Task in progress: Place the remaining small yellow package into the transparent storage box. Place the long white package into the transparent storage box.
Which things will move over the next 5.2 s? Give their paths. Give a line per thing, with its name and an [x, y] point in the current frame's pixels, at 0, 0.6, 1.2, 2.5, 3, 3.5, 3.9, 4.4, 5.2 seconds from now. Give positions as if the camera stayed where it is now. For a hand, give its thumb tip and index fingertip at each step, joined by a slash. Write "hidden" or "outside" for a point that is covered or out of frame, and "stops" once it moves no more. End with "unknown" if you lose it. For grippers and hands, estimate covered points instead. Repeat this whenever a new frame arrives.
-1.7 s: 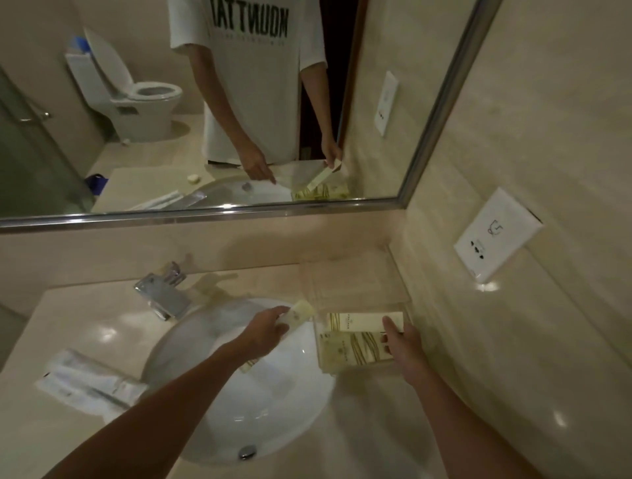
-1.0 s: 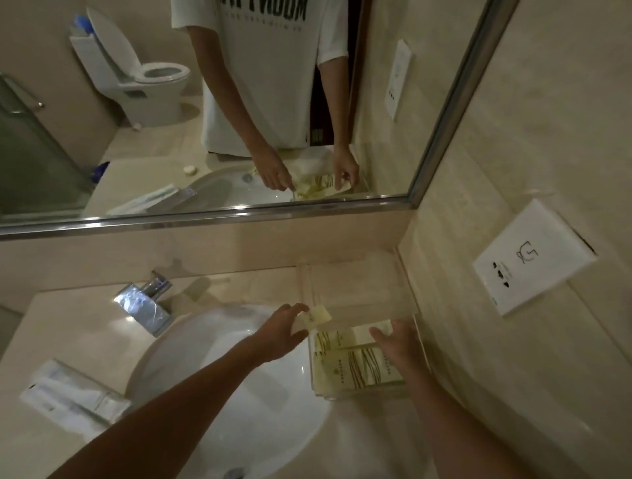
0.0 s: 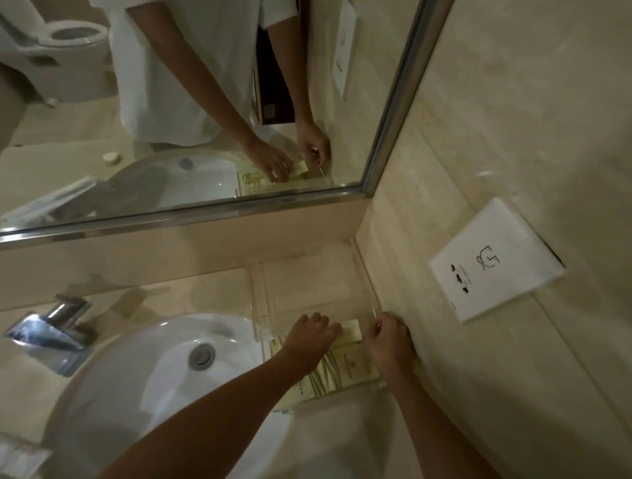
long white toothbrush package: outside outside outside outside outside outside outside [190, 411] [307, 339]
long white flat package: [18, 455] [18, 455] [18, 455] [18, 455] outside outside [68, 406] [307, 351] [369, 308]
left hand: [324, 342]/[333, 322] [299, 339]/[297, 338] [218, 384]/[223, 390] outside outside outside outside [181, 413]/[205, 397] [298, 343]/[317, 328]
right hand: [377, 322]/[375, 324] [363, 324]/[360, 327] [306, 355]/[306, 358] [41, 477]/[56, 470] outside outside [90, 429]/[90, 430] [330, 406]/[331, 401] [383, 353]/[384, 350]

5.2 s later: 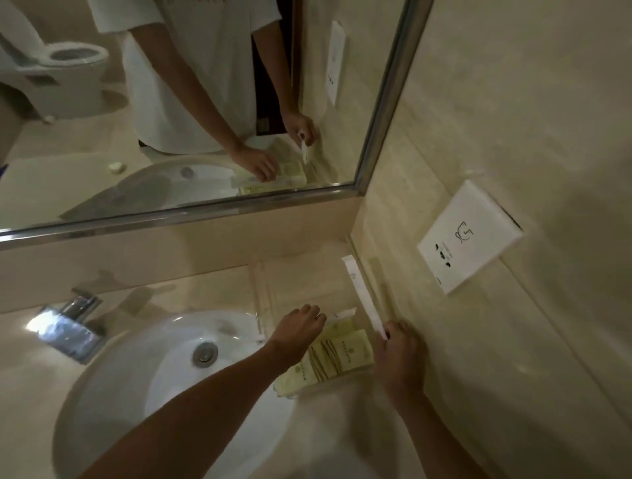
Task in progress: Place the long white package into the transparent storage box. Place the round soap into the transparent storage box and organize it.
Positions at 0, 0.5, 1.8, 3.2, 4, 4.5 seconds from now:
long white toothbrush package: [308, 325] [313, 311] stops
long white flat package: [364, 296] [365, 297] [315, 327] [317, 316] stops
left hand: [299, 331]/[317, 316] [292, 343]/[313, 321] [278, 340]/[270, 320] [255, 338]/[250, 332] [119, 458]/[114, 458] outside
right hand: [379, 336]/[380, 333] [377, 331]/[379, 335] [361, 339]/[354, 334] [323, 325]/[331, 334] [162, 445]/[180, 440] outside

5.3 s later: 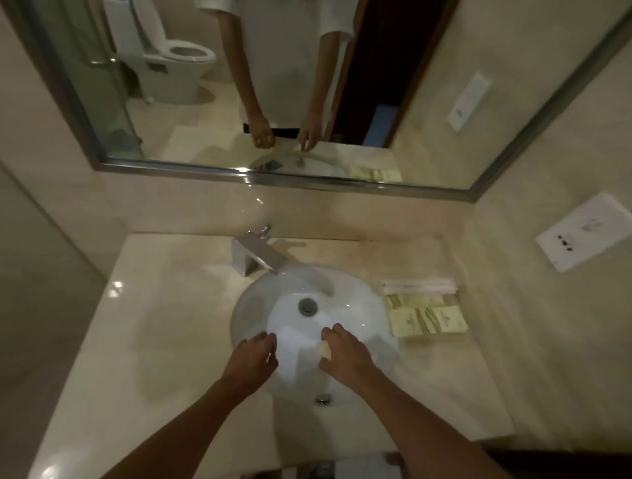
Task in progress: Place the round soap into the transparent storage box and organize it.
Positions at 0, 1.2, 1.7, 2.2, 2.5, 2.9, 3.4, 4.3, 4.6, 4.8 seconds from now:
round soap: [324, 349] [492, 280] [501, 273] stops
left hand: [272, 355]/[270, 352] [395, 306]/[394, 305] [432, 323]/[420, 304] [425, 329]/[411, 307] [426, 326]/[408, 313] [427, 324]/[415, 301] [426, 327]/[409, 304] [417, 343]/[414, 312] [410, 347]/[409, 310] [410, 334]/[408, 301]
right hand: [321, 358]/[325, 337] [453, 300]/[458, 291] [436, 319]/[430, 306] [438, 321]/[434, 301] [439, 320]/[438, 307] [437, 308]/[433, 299] [433, 311]/[430, 301] [442, 339]/[444, 311] [440, 340]/[439, 309] [435, 335]/[435, 302]

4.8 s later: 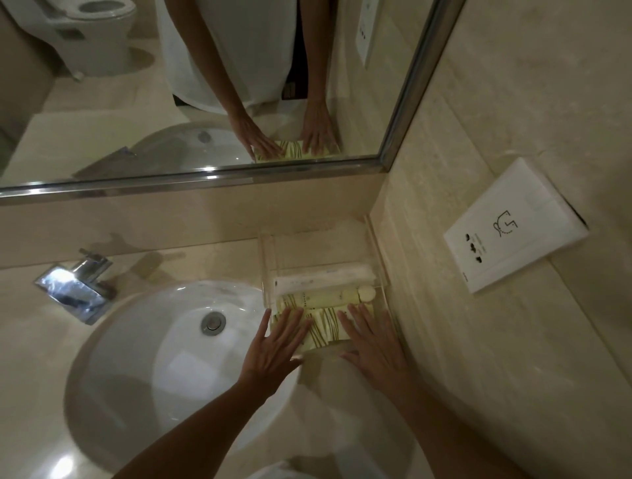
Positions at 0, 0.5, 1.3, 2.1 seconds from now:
transparent storage box drawer: [330, 311] [329, 305] [325, 293] [321, 270]
left hand: [304, 364]/[304, 319] [304, 343]/[309, 308] [285, 349]/[299, 322] [287, 326]/[292, 295]
right hand: [341, 358]/[344, 313] [341, 345]/[344, 306] [351, 328]/[346, 307] [348, 303]/[349, 281]

